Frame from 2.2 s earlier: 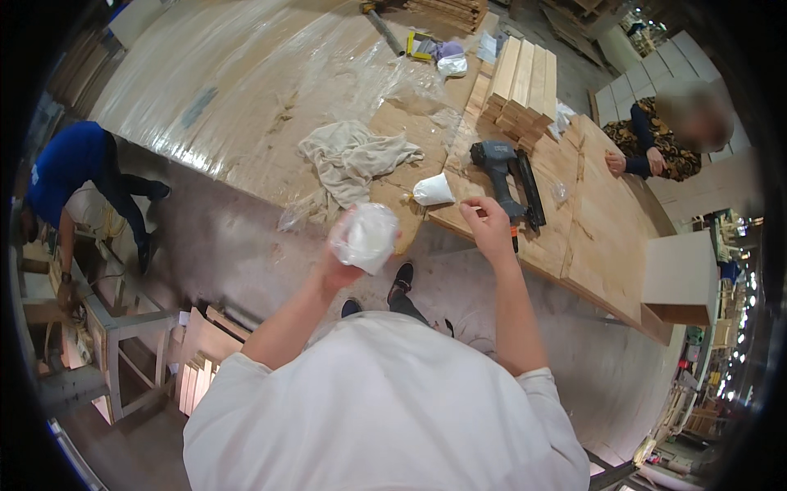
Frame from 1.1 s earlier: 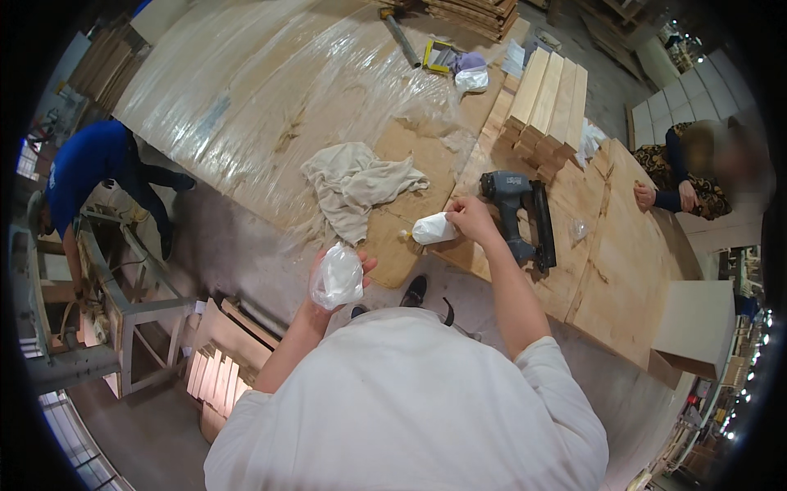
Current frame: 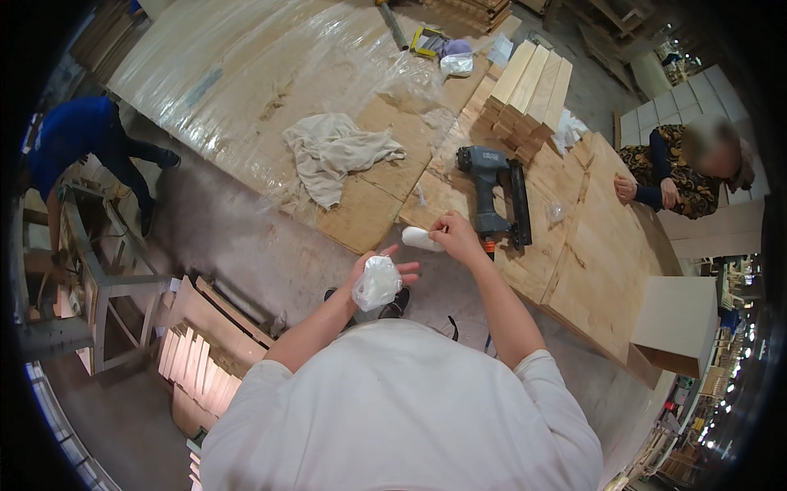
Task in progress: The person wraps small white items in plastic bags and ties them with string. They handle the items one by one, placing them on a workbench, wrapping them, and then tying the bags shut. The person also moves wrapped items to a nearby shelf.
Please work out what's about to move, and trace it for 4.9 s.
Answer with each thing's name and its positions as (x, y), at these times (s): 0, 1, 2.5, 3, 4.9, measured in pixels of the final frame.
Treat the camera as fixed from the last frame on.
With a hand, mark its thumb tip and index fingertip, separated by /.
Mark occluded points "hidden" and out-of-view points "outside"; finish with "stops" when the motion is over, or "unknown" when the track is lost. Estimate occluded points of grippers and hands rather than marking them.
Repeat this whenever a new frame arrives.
clear plastic bag with white contents: (376, 284) (389, 263) (403, 220) (408, 215) (393, 267)
left hand: (379, 249)/(402, 244) (386, 234)/(410, 225) (448, 242)/(459, 248) (452, 231)/(464, 237) (389, 239)/(415, 235)
right hand: (430, 234)/(433, 231) (459, 235)/(466, 223) (232, 475)/(225, 476) (221, 449)/(216, 455) (433, 229)/(456, 188)

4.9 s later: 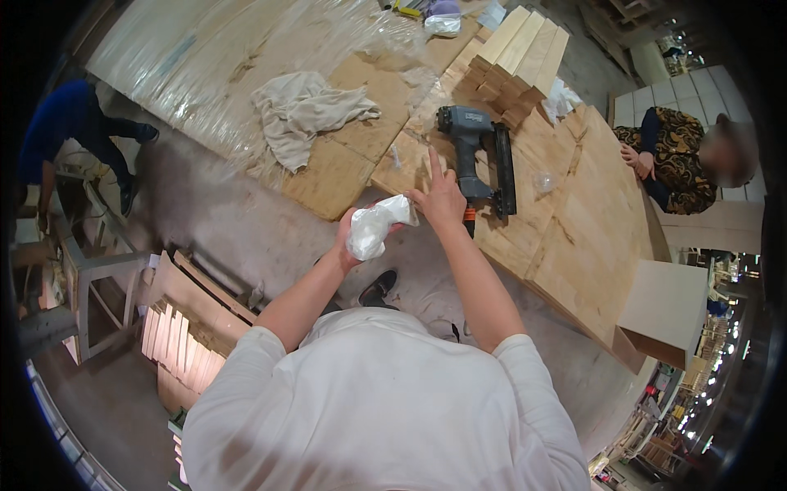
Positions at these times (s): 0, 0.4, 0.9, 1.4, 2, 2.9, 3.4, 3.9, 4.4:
clear plastic bag with white contents: (365, 234) (369, 231) (368, 229) (368, 228) (363, 236) (366, 227) (367, 229) (364, 216) (363, 204)
small white plastic pouch: (396, 210) (402, 209) (402, 209) (399, 209) (395, 212) (412, 185) (425, 190) (426, 199) (378, 190)
slim utility knife: (413, 209) (414, 207) (416, 205) (412, 205) (444, 179) (446, 182) hidden hidden hidden
left hand: (362, 204)/(390, 200) (364, 203)/(393, 201) (365, 203)/(392, 200) (364, 204)/(392, 201) (358, 208)/(385, 199) (358, 191)/(393, 174) (358, 188)/(398, 180) (342, 184)/(378, 186) (343, 167)/(383, 171)
right hand: (409, 194)/(436, 150) (436, 189)/(449, 155) (435, 222)/(420, 196) (435, 230)/(416, 202) (453, 205)/(453, 184) (407, 210)/(414, 184) (426, 198)/(427, 183) (423, 203)/(425, 186) (373, 207)/(380, 172)

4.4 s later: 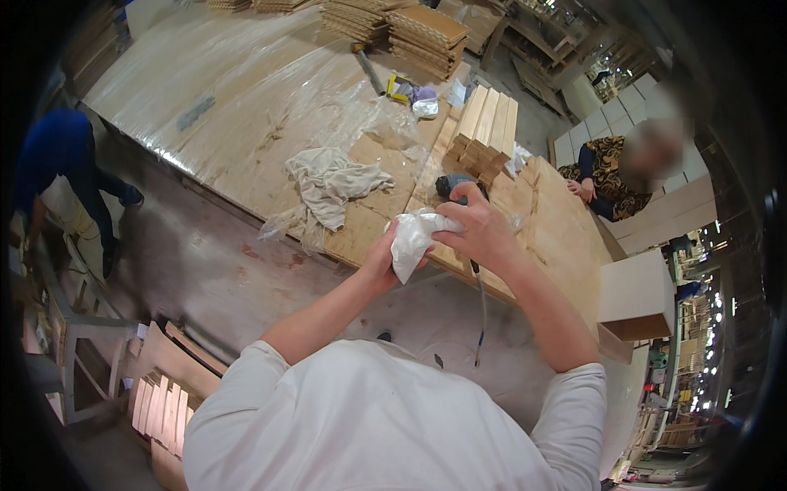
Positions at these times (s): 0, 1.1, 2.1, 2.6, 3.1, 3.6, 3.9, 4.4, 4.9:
clear plastic bag with white contents: (411, 245) (416, 236) (407, 236) (412, 236) (421, 240) (424, 245) (422, 244) (426, 242) (420, 233)
small white plastic pouch: (443, 225) (443, 213) (436, 197) (444, 209) (445, 214) (447, 215) (448, 216) (466, 222) (464, 217)
left hand: (396, 219)/(422, 221) (404, 204)/(434, 209) (393, 219)/(426, 208) (400, 217)/(430, 211) (408, 215)/(439, 217) (410, 219)/(441, 222) (406, 217)/(440, 219) (412, 217)/(446, 218) (403, 207)/(442, 207)
right hand: (441, 236)/(443, 213) (440, 204)/(451, 199) (435, 213)/(434, 177) (438, 208)/(440, 192) (440, 198)/(461, 203) (437, 202)/(461, 209) (460, 223)/(455, 215) (491, 235)/(457, 187) (482, 234)/(452, 199)

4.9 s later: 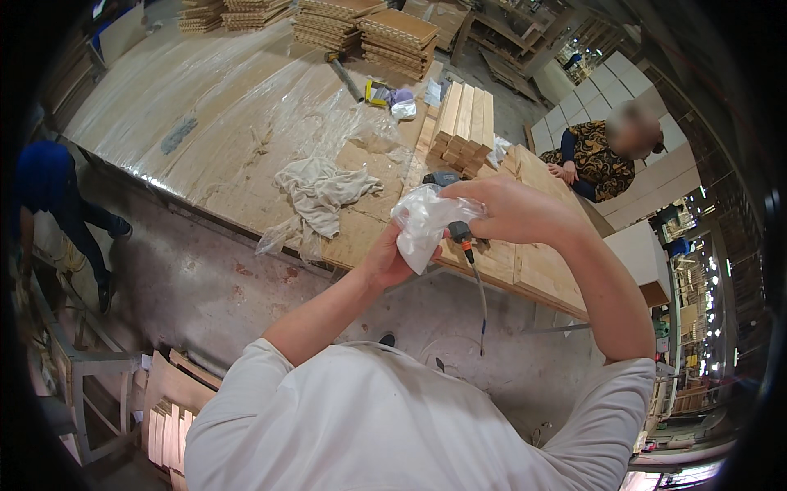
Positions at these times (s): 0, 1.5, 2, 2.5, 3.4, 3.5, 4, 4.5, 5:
clear plastic bag with white contents: (418, 231) (420, 238) (425, 257) (426, 261) (436, 261) (435, 260) (436, 260) (445, 261) (453, 259)
small white plastic pouch: (460, 210) (472, 226) (465, 246) (466, 259) (467, 240) (466, 236) (470, 240) (480, 236) (482, 233)
left hand: (400, 207)/(435, 204) (400, 210)/(438, 209) (409, 225)/(442, 229) (413, 231)/(444, 235) (425, 231)/(456, 239) (423, 229)/(455, 237) (423, 227)/(458, 235) (435, 228)/(466, 234) (440, 226)/(472, 232)
right hand: (478, 224)/(446, 195) (499, 227)/(500, 225) (488, 240)/(472, 220) (494, 262)/(456, 230) (477, 234)/(465, 216) (481, 237)/(463, 214) (492, 235)/(482, 230) (495, 229)/(480, 217) (499, 227)/(485, 215)

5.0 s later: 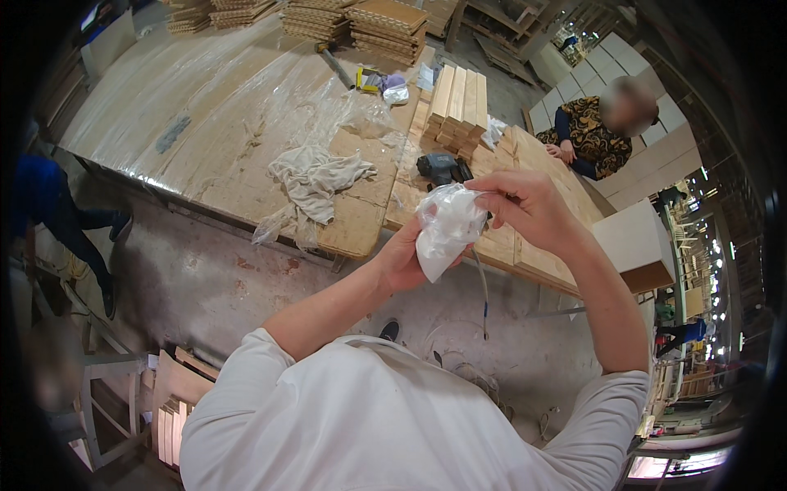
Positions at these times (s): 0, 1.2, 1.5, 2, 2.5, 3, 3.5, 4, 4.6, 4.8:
clear plastic bag with white contents: (444, 236) (440, 236) (441, 239) (439, 239) (437, 240) (439, 240) (426, 233) (402, 227) (369, 207) (367, 210)
small white plastic pouch: (470, 206) (465, 210) (464, 203) (457, 209) (467, 207) (467, 211) (454, 208) (430, 202) (381, 183) (377, 189)
left hand: (428, 202)/(462, 208) (424, 203)/(457, 207) (423, 204)/(457, 209) (418, 206)/(454, 212) (420, 207)/(453, 212) (419, 208)/(452, 214) (410, 203)/(442, 209) (384, 202)/(417, 206) (358, 188)/(366, 190) (354, 197)/(348, 198)
right hand: (487, 199)/(472, 188) (476, 212)/(484, 205) (470, 213)/(474, 204) (472, 205)/(469, 195) (471, 197)/(475, 193) (469, 197)/(471, 193) (463, 217)/(455, 202) (429, 208)/(425, 202) (377, 190)/(378, 187) (373, 192)/(374, 189)

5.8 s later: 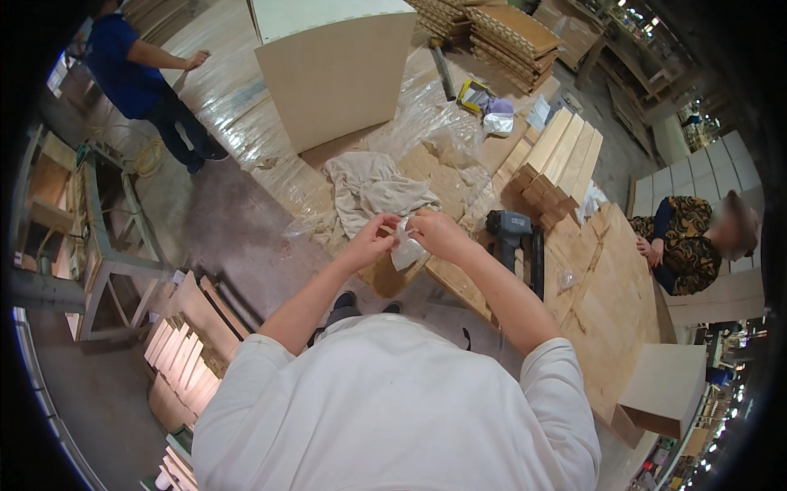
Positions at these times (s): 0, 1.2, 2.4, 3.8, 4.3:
clear plastic bag with white contents: (406, 248) (393, 249) (399, 262) (473, 458) (471, 443)
left hand: (398, 238)/(402, 225) (405, 238)/(415, 239) (400, 258)/(412, 257) (490, 453)/(490, 451) (485, 440)/(490, 432)
right hand: (412, 235)/(411, 230) (410, 239)/(410, 229) (420, 264)/(417, 256) outside outside

